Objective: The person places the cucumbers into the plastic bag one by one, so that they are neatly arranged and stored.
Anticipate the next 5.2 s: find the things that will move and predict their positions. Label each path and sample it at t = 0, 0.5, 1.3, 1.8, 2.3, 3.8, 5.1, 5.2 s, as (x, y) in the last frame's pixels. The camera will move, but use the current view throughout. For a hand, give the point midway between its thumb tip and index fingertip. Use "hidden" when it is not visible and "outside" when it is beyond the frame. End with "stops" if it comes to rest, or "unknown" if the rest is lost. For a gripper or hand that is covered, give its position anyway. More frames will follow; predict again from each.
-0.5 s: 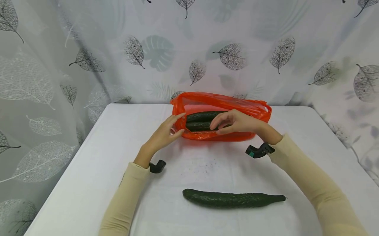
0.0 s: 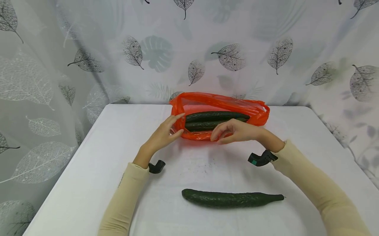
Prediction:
long dark green cucumber: (232, 200) (232, 200) (232, 200) (232, 199) (232, 199) (242, 159) (230, 124) (229, 123)
right hand: (217, 142) (219, 159) (224, 195) (225, 200) (225, 201) (236, 161) (228, 125) (224, 124)

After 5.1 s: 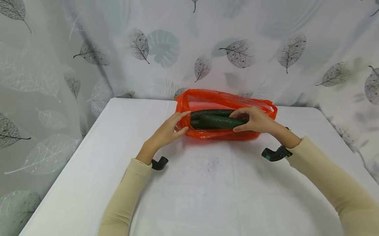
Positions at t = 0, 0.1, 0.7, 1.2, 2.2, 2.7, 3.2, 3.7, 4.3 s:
long dark green cucumber: (237, 123) (236, 122) (233, 114) (226, 111) (221, 105) stops
right hand: (234, 124) (231, 122) (223, 113) (215, 109) (209, 103) (210, 104) (210, 106) (213, 106) (218, 106)

